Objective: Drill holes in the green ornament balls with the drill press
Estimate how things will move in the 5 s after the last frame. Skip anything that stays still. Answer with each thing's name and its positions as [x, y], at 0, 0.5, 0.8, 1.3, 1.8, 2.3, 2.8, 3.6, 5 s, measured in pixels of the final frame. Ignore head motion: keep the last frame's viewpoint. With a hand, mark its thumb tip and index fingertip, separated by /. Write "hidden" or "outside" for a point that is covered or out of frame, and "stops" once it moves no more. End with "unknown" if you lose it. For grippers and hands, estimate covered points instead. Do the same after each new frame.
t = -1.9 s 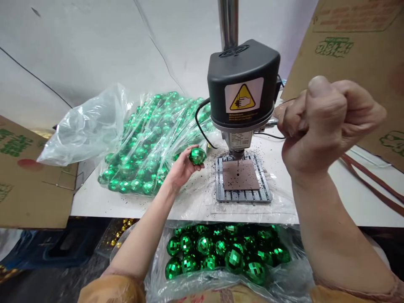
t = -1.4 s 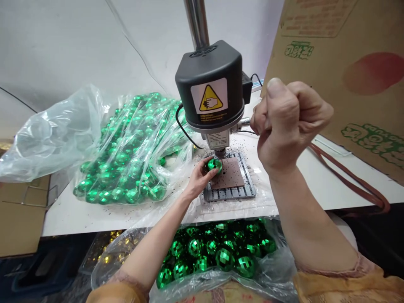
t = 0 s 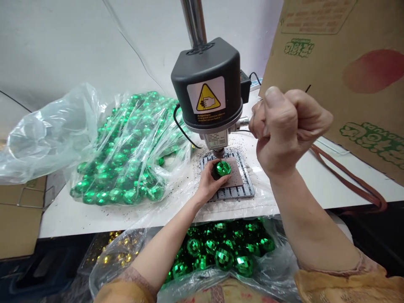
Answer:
green faceted ornament ball: [222, 170] [223, 170] [223, 170] [222, 170] [216, 178] hidden hidden hidden hidden
green faceted ornament ball: hidden hidden hidden hidden hidden hidden hidden [187, 160] [208, 167]
drill press lever with red grip: [251, 122] [250, 128] [250, 129] [251, 132] [249, 122] [248, 128] [245, 126] [246, 123] [249, 121]
left hand: [231, 175]/[221, 160] [231, 176]/[221, 161] [231, 176]/[222, 161] [230, 176]/[221, 162] [226, 184]/[214, 173] [212, 274]/[217, 249] [172, 161]/[178, 154] [187, 162]/[186, 149] [209, 168]/[206, 161]
right hand: [267, 92]/[277, 131] [265, 119]/[282, 147] [262, 129]/[281, 155] [257, 149]/[276, 165] [263, 79]/[276, 121] [272, 83]/[275, 125] [270, 88]/[273, 128] [269, 91]/[269, 134] [270, 93]/[276, 136]

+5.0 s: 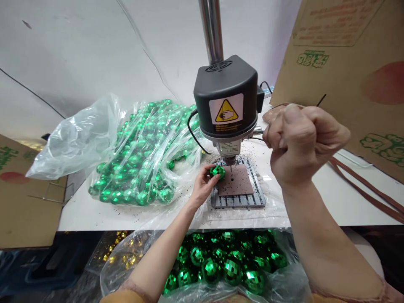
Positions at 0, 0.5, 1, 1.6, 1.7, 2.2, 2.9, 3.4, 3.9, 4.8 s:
green faceted ornament ball: [218, 173] [226, 172] [231, 175] [233, 176] [233, 175] [233, 176] [233, 175] [233, 175] [247, 243] hidden
drill press lever with red grip: [264, 131] [267, 132] [268, 132] [267, 127] [266, 127] [264, 135] [264, 140] [264, 138] [263, 135] [260, 133]
left hand: [219, 174]/[216, 166] [229, 177]/[223, 165] [236, 183]/[228, 168] [238, 182]/[231, 169] [238, 181]/[231, 168] [239, 180]/[231, 169] [239, 181]/[231, 169] [239, 180]/[231, 169] [254, 258]/[253, 238] [183, 160]/[188, 151]
right hand: [287, 107]/[291, 146] [286, 111]/[290, 145] [285, 111]/[289, 145] [276, 64]/[287, 113] [276, 71]/[287, 114] [283, 124]/[296, 156] [275, 150]/[297, 170] [277, 140]/[296, 165] [287, 91]/[295, 130] [283, 101]/[284, 138]

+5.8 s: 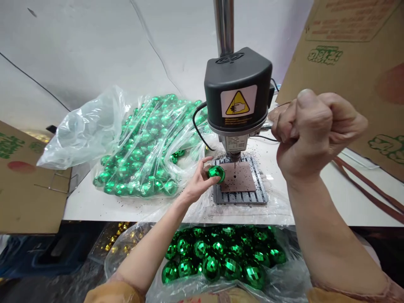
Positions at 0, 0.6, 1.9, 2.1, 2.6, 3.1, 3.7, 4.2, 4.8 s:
green faceted ornament ball: [217, 174] [227, 168] [235, 173] [235, 172] [236, 173] [235, 172] [257, 240] hidden hidden
drill press lever with red grip: [273, 126] [277, 126] [275, 130] [274, 131] [274, 135] [275, 131] [277, 130] [273, 127] [272, 126]
left hand: [221, 175]/[213, 162] [228, 167]/[219, 163] [242, 180]/[233, 165] [242, 180]/[233, 165] [242, 180]/[234, 166] [242, 180]/[234, 165] [254, 253]/[269, 247] [200, 175]/[207, 175] [187, 152]/[186, 147]
right hand: [300, 95]/[296, 136] [302, 95]/[306, 135] [294, 120]/[306, 153] [292, 126]/[303, 156] [281, 148]/[301, 168] [292, 123]/[297, 154] [304, 80]/[310, 122] [302, 86]/[299, 125] [304, 83]/[298, 130]

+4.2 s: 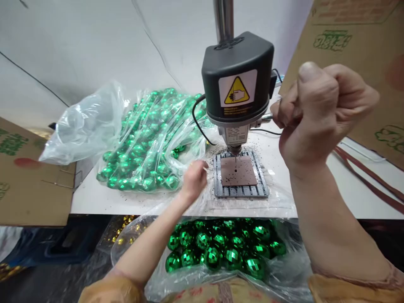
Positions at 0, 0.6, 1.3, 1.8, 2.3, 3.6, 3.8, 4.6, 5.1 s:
green faceted ornament ball: hidden hidden [193, 149] [226, 162] [231, 162] [236, 167] [236, 166] [236, 166] [232, 170]
drill press lever with red grip: [273, 116] [272, 115] [274, 115] [278, 114] [279, 113] [275, 119] [275, 120] [274, 126] [275, 112]
left hand: [200, 170]/[208, 169] [188, 147]/[187, 143] [198, 146]/[194, 141] [227, 161]/[226, 153] [234, 165]/[228, 152] [242, 174]/[234, 159] [242, 174]/[234, 159] [243, 173]/[234, 159] [239, 176]/[230, 162]
right hand: [305, 70]/[301, 113] [308, 65]/[300, 118] [304, 69]/[300, 116] [307, 64]/[303, 116] [306, 66]/[304, 118] [298, 106]/[310, 142] [297, 111]/[310, 145] [282, 142]/[297, 162] [295, 43]/[306, 92]

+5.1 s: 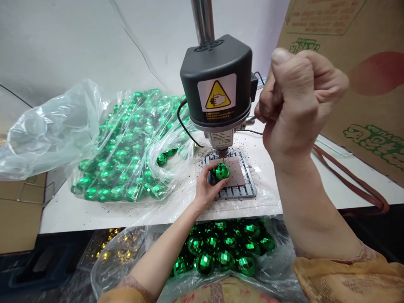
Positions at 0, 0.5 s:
green faceted ornament ball: [221, 173] [227, 233]
left hand: [228, 178]/[219, 164] [232, 243]/[234, 221]
right hand: [272, 48]/[285, 97] [207, 92]/[233, 108]

